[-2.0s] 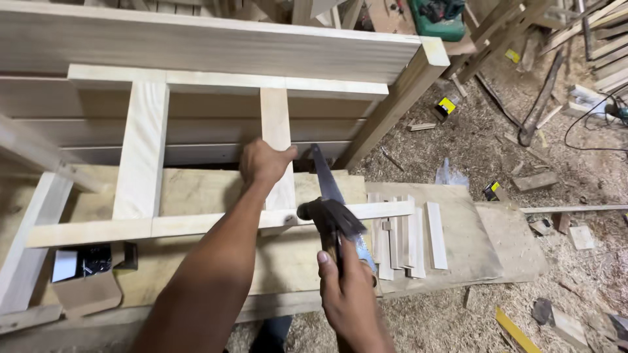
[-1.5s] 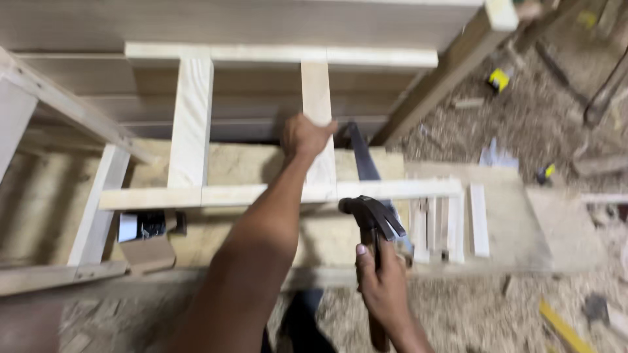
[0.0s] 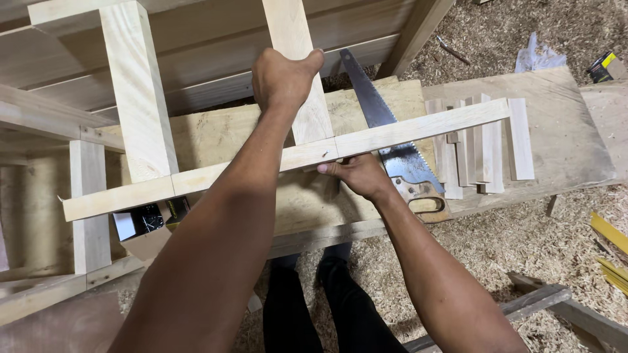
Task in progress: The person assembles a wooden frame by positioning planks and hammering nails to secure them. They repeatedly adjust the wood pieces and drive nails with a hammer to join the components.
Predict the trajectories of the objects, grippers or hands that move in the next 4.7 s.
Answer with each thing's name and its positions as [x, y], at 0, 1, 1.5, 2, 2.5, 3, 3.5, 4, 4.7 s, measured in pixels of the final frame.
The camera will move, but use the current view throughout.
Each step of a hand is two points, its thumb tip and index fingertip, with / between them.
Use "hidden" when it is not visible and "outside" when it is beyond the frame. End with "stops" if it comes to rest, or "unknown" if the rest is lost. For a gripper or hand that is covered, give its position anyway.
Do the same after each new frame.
claw hammer with wooden handle: hidden hidden [390, 194] [390, 194] [390, 194] [390, 194] [390, 194] [365, 180] [360, 185]
left hand: [319, 56]/[302, 73] [320, 55]/[304, 73] [319, 54]/[302, 73] [317, 54]/[302, 72] [315, 52]/[297, 69] [314, 52]/[298, 71] [314, 49]/[297, 66] [313, 49]/[296, 68] [314, 47]/[294, 60]
right hand: [320, 169]/[323, 160] [321, 169]/[323, 156] [318, 170]/[320, 156] [320, 167]/[325, 155] [317, 166]/[318, 153] [325, 162]/[322, 159] [325, 159]/[325, 150] [352, 191]/[361, 168] [352, 179]/[360, 176]

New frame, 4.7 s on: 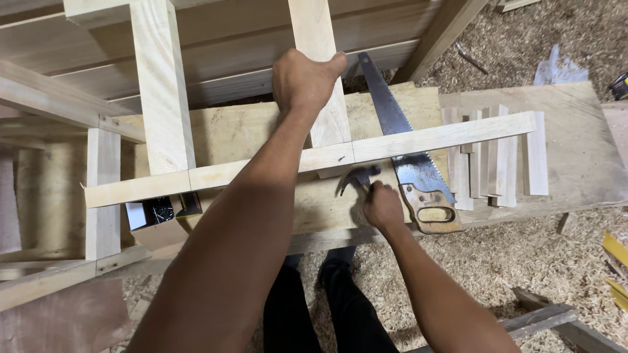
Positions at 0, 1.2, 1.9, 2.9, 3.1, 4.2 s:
claw hammer with wooden handle: [373, 196] [378, 196] [400, 191] [398, 169] [430, 160] [368, 134]
ladder-shaped pale wooden frame: [289, 67] [292, 65] [292, 69] [292, 71] [293, 70] [286, 79]
left hand: [340, 58]/[319, 69] [345, 52]/[319, 61] [349, 62]/[320, 69] [349, 64]/[321, 72] [345, 66]/[321, 75] [303, 91]/[293, 85]
right hand: [365, 189]/[372, 187] [371, 195]/[371, 171] [395, 199]/[391, 205] [391, 174]/[391, 159] [393, 178]/[385, 170] [352, 123]/[357, 124]

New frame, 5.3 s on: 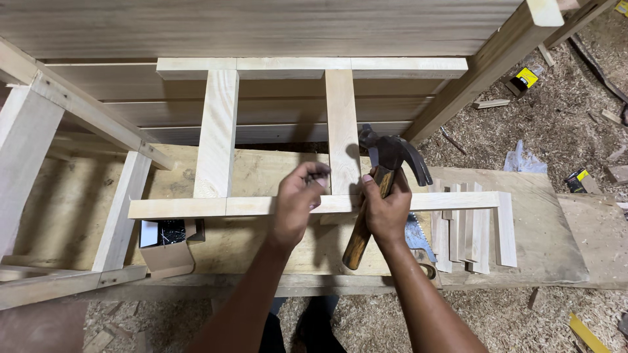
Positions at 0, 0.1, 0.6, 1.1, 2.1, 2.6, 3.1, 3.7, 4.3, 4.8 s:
claw hammer with wooden handle: [379, 188] [380, 187] [387, 207] [403, 233] [391, 241] [392, 242] [400, 238] [393, 250] [390, 249] [400, 253]
small metal nail: hidden [324, 187] [346, 185] [353, 194] hidden hidden [346, 199] [344, 206] stops
left hand: [325, 183]/[330, 176] [336, 188]/[336, 183] [341, 194]/[345, 186] [346, 200]/[346, 198] [338, 205]/[348, 203] [338, 202]/[352, 194] [336, 201]/[345, 197] [338, 222]/[341, 174] [335, 223]/[358, 164] [338, 220]/[361, 163]
right hand: [365, 178]/[364, 182] [367, 179]/[365, 186] [372, 200]/[373, 203] [384, 231]/[389, 228] [370, 227]/[375, 222] [370, 217]/[375, 190] [385, 223]/[386, 207] [380, 253]/[377, 226] [369, 261]/[361, 249] [392, 271]/[382, 264]

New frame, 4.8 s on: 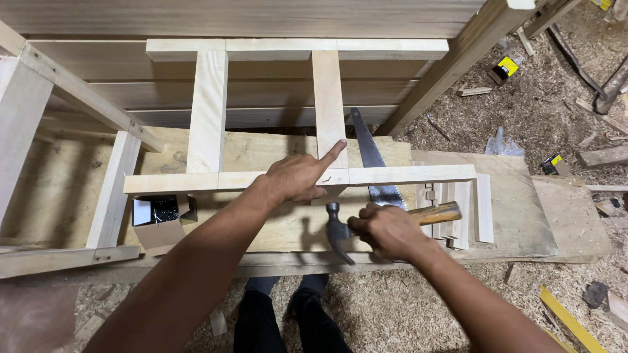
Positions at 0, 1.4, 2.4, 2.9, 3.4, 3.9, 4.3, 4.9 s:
claw hammer with wooden handle: [381, 224] [367, 219] [389, 211] [383, 214] [370, 223] [386, 211] [370, 203] [370, 206]
right hand: [373, 241]/[364, 235] [358, 230]/[354, 229] [378, 217]/[378, 222] [367, 226]/[366, 227] [357, 228]/[351, 223] [371, 207]/[373, 197] [361, 208]/[363, 194] [356, 205]/[359, 193]

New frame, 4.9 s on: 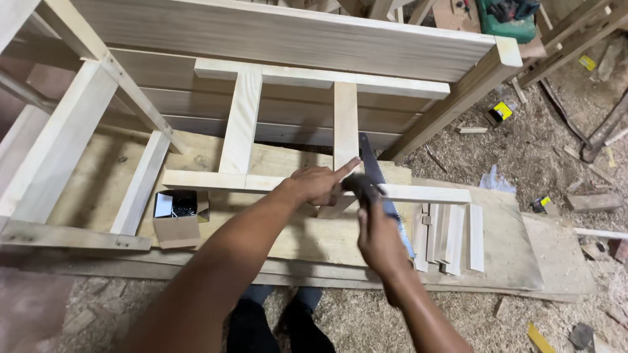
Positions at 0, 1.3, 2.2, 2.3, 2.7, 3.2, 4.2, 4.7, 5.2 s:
claw hammer with wooden handle: [373, 218] [443, 186] [386, 216] [384, 217] [377, 206] [346, 189] [392, 193] [402, 190] [397, 186]
ladder-shaped pale wooden frame: [322, 134] [320, 134] [318, 137] [318, 137] [313, 139] [309, 168] [340, 151] [352, 138] [350, 138]
left hand: [323, 203]/[352, 159] [328, 203]/[355, 157] [329, 208]/[354, 159] [328, 208]/[352, 161] [326, 207]/[349, 163] [326, 218]/[326, 180] [368, 217]/[369, 183] [371, 228]/[374, 186] [363, 216]/[370, 182]
right hand: [360, 215]/[364, 205] [421, 209]/[425, 190] [375, 211]/[382, 205] [372, 215]/[377, 202] [366, 189]/[365, 192] [341, 176]/[336, 176] [383, 172]/[383, 175] [391, 172]/[395, 173] [391, 167]/[392, 169]

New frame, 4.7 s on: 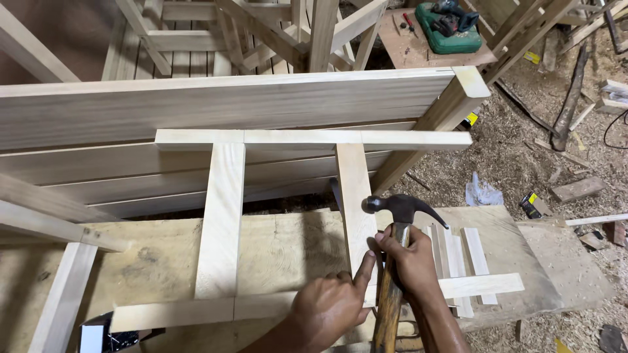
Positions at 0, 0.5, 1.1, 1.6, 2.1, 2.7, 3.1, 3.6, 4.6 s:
claw hammer with wooden handle: [395, 257] [389, 252] [388, 250] [383, 250] [375, 253] [439, 275] [484, 310] [498, 346] [447, 284]
ladder-shaped pale wooden frame: [324, 211] [321, 211] [324, 212] [320, 212] [325, 201] [328, 202] [343, 203] stops
left hand: [369, 319]/[362, 258] [355, 304]/[356, 253] [238, 210]/[241, 202] [350, 235]/[328, 209] [374, 216]/[335, 192] [365, 215]/[318, 179] [409, 237]/[394, 212] [503, 331]/[496, 313] [424, 272]/[426, 269]
right hand: [379, 236]/[383, 236] [377, 229]/[379, 230] [376, 228]/[380, 232] [374, 226]/[378, 229] [367, 227]/[368, 227] [418, 259]/[424, 258] [468, 291]/[490, 276] [491, 323]/[494, 323] [437, 283]/[450, 281]

